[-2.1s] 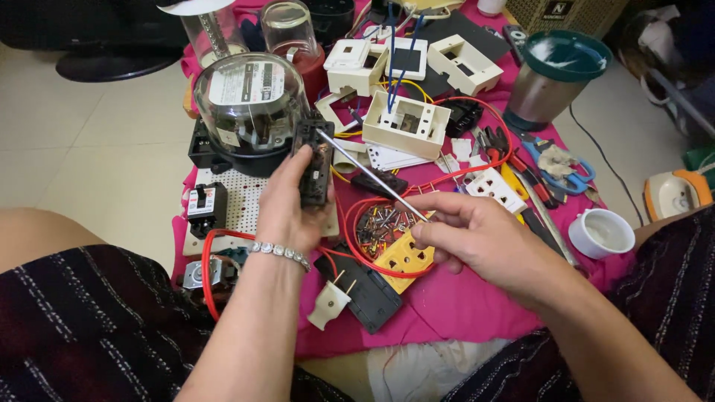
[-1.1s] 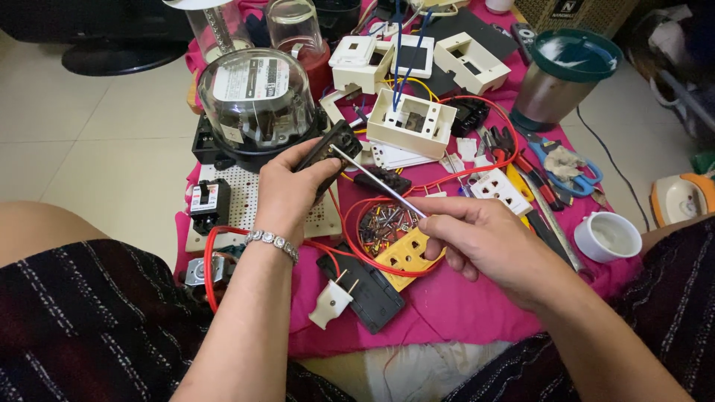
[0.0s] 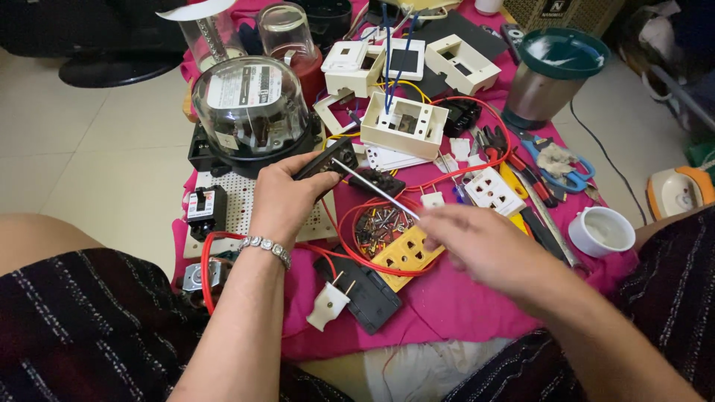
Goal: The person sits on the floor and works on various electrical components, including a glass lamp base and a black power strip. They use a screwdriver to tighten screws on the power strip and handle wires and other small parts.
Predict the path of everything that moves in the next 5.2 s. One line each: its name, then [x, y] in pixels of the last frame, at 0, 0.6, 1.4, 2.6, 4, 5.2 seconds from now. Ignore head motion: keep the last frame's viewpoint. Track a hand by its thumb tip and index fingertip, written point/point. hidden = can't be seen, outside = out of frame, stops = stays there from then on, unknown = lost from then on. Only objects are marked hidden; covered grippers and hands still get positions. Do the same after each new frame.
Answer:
right hand: [429, 223]/[419, 219] [425, 231]/[409, 227] [438, 232]/[419, 203] [435, 212]/[424, 228] [442, 221]/[431, 222] [445, 220]/[435, 220]

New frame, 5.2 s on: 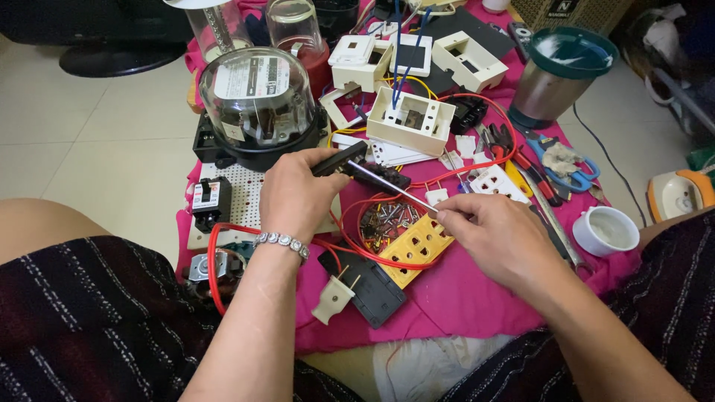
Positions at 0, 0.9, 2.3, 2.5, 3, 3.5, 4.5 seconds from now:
black power strip body: [340, 160] [337, 156] [365, 142] [361, 143] [370, 156] [377, 181] [340, 197]
red-handled screwdriver: [417, 201] [421, 198] [469, 264] [469, 264] [469, 264] hidden hidden
red electrical cord: [351, 242] [351, 242] [375, 256] [368, 257] [367, 264] [367, 261] [327, 243]
left hand: [343, 184]/[338, 156] [343, 173]/[330, 148] [344, 140]/[357, 159] [339, 141]/[363, 154] [346, 149]/[353, 171] [378, 159]/[368, 152] [446, 205]/[425, 163]
right hand: [451, 218]/[441, 218] [436, 227]/[438, 219] [413, 148]/[415, 145] [411, 150]/[410, 146] [397, 161]/[401, 154] [390, 197]/[402, 155] [395, 212]/[401, 170]

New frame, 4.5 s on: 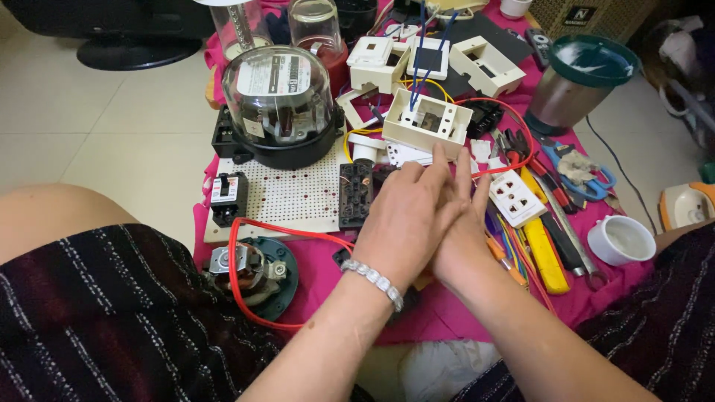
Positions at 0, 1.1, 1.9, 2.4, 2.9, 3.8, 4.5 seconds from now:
left hand: [463, 206]/[443, 164] [461, 205]/[439, 178] [471, 207]/[449, 162] [462, 202]/[442, 146] [458, 212]/[442, 174] [464, 207]/[451, 180] [473, 211]/[461, 155]
right hand: [408, 212]/[416, 170] [406, 213]/[408, 162] [420, 209]/[420, 165] [409, 199]/[432, 152] [397, 208]/[407, 158] [400, 204]/[402, 161] [394, 202]/[401, 165]

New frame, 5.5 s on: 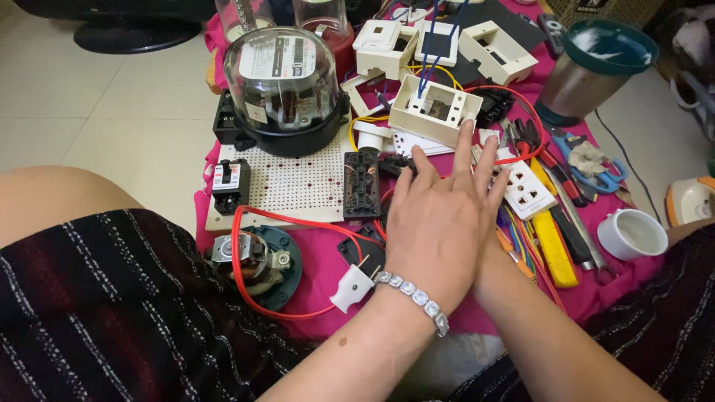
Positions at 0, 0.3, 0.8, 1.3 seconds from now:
left hand: [481, 186]/[465, 148] [498, 196]/[463, 120] [490, 198]/[479, 165] [392, 128]/[408, 132]
right hand: [407, 186]/[415, 152] [408, 182]/[414, 147] [430, 174]/[440, 129] [432, 145]/[429, 103]

